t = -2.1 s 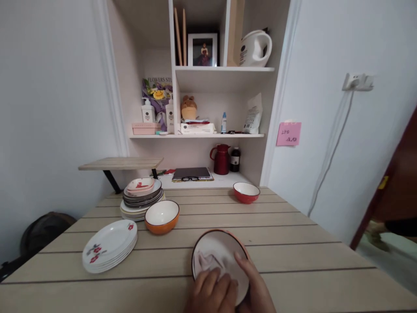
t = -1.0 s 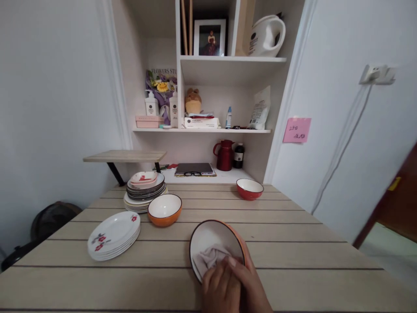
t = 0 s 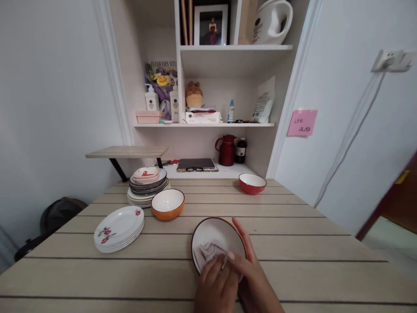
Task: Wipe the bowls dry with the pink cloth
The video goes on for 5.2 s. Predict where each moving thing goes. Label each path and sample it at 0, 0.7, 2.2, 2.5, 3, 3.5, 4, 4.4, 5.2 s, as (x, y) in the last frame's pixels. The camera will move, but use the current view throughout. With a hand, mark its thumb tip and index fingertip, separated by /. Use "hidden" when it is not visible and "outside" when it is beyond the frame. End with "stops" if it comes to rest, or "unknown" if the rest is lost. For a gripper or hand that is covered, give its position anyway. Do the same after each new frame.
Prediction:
orange bowl with white inside: (218, 250) (216, 253) (216, 206) (214, 205) (219, 204) (213, 197) (216, 202) (222, 205) (213, 202)
pale pink cloth: (210, 254) (212, 256) (222, 218) (216, 217) (217, 212) (215, 208) (222, 212) (215, 208) (218, 210)
left hand: (232, 287)/(243, 269) (231, 286)/(242, 268) (219, 230)/(233, 214) (210, 229)/(227, 216) (217, 221)/(225, 216) (213, 216)/(225, 208) (219, 218)/(232, 211) (219, 218)/(224, 216) (219, 218)/(229, 210)
right hand: (229, 250)/(234, 224) (227, 253)/(230, 226) (224, 202)/(220, 197) (224, 202)/(220, 191) (228, 201)/(226, 186) (223, 202)/(221, 185) (225, 198)/(221, 188) (230, 199)/(224, 187) (224, 198)/(219, 190)

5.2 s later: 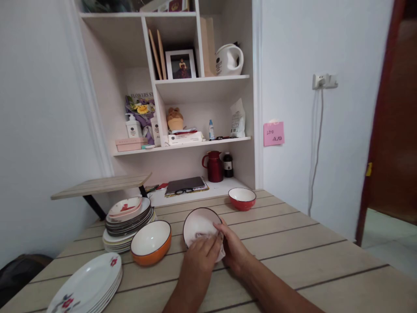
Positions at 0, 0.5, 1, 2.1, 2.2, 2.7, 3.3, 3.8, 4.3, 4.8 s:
orange bowl with white inside: (203, 230) (214, 240) (213, 235) (214, 237) (214, 235) (204, 230) (215, 237) (202, 229) (215, 237) (207, 230)
pale pink cloth: (210, 240) (209, 243) (204, 237) (208, 242) (207, 239) (208, 237) (206, 236) (198, 236) (207, 238) (203, 235)
left hand: (212, 250)/(222, 237) (222, 255)/(224, 253) (216, 253)/(221, 248) (218, 253)/(223, 251) (217, 252)/(221, 249) (217, 252)/(221, 240) (217, 256)/(221, 253) (210, 250)/(214, 242) (218, 256)/(224, 252) (210, 252)/(216, 244)
right hand: (214, 223)/(209, 214) (219, 224)/(212, 216) (220, 229)/(215, 209) (221, 223)/(215, 217) (220, 224)/(215, 213) (213, 227)/(209, 212) (221, 227)/(217, 209) (208, 235)/(207, 213) (219, 227)/(214, 215) (214, 234)/(212, 207)

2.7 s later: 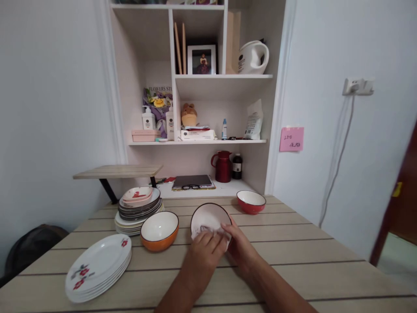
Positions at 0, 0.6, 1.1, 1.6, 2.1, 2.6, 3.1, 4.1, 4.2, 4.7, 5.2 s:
orange bowl with white inside: (211, 226) (221, 234) (209, 225) (221, 234) (215, 226) (212, 227) (224, 237) (218, 232) (221, 235) (217, 229) (206, 227)
pale pink cloth: (214, 233) (212, 232) (204, 231) (213, 234) (209, 231) (206, 231) (218, 236) (214, 232) (216, 233) (208, 227) (205, 232)
left hand: (222, 248)/(227, 238) (222, 253)/(226, 250) (216, 246)/(220, 239) (223, 253)/(229, 250) (216, 248)/(222, 241) (218, 248)/(223, 240) (224, 254)/(230, 252) (225, 253)/(231, 246) (226, 255)/(232, 250) (219, 247)/(224, 242) (219, 246)/(218, 243)
right hand: (221, 224)/(217, 210) (229, 225)/(225, 208) (216, 231)/(215, 210) (228, 224)/(222, 213) (222, 231)/(220, 205) (218, 227)/(220, 208) (230, 225)/(222, 213) (226, 223)/(219, 209) (228, 225)/(220, 211) (226, 227)/(221, 206) (212, 233)/(214, 211)

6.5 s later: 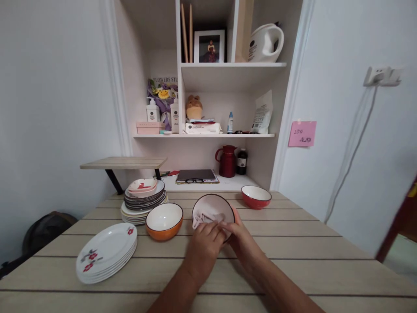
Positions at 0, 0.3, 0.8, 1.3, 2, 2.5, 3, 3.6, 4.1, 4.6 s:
orange bowl with white inside: (214, 217) (221, 220) (225, 224) (215, 218) (225, 229) (208, 220) (224, 226) (213, 219) (227, 225) (213, 216)
pale pink cloth: (208, 219) (214, 219) (215, 221) (209, 219) (215, 224) (205, 223) (220, 224) (207, 220) (222, 225) (212, 218)
left hand: (226, 238)/(227, 230) (230, 241)/(234, 235) (224, 240)/(228, 237) (225, 237)/(229, 228) (236, 256)/(230, 242) (225, 240)/(222, 228) (230, 244)/(237, 238) (223, 238)/(227, 228) (228, 242)/(235, 238) (223, 238)/(226, 227)
right hand: (220, 224)/(225, 204) (229, 217)/(227, 201) (234, 220)/(229, 202) (222, 223)/(222, 201) (233, 219)/(228, 202) (217, 231)/(214, 210) (233, 217)/(227, 203) (218, 226)/(221, 202) (236, 219)/(228, 203) (222, 227)/(221, 201)

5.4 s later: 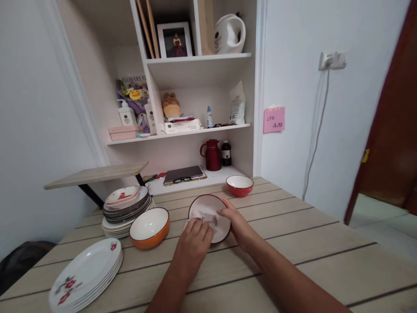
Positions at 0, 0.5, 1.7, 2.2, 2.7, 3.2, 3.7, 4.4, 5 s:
orange bowl with white inside: (210, 218) (209, 218) (199, 214) (204, 212) (208, 217) (200, 212) (210, 218) (204, 213) (212, 220)
left hand: (210, 233)/(213, 230) (209, 233)/(213, 229) (205, 233)/(211, 226) (213, 239)/(221, 225) (207, 236)/(214, 227) (202, 234)/(209, 224) (212, 236)/(218, 230) (207, 235)/(214, 223) (210, 237)/(217, 232)
right hand: (219, 213)/(213, 199) (217, 212)/(213, 200) (216, 218)/(207, 199) (211, 213)/(211, 196) (216, 212)/(215, 194) (210, 220)/(209, 195) (216, 212)/(213, 197) (209, 216)/(213, 194) (218, 212)/(215, 195)

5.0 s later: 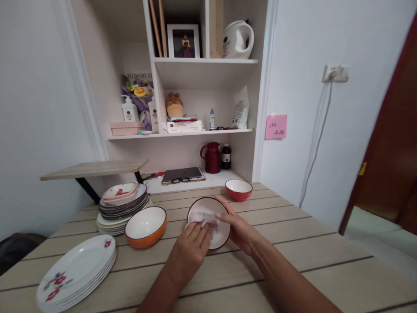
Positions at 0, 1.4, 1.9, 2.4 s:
orange bowl with white inside: (209, 223) (202, 219) (201, 220) (208, 225)

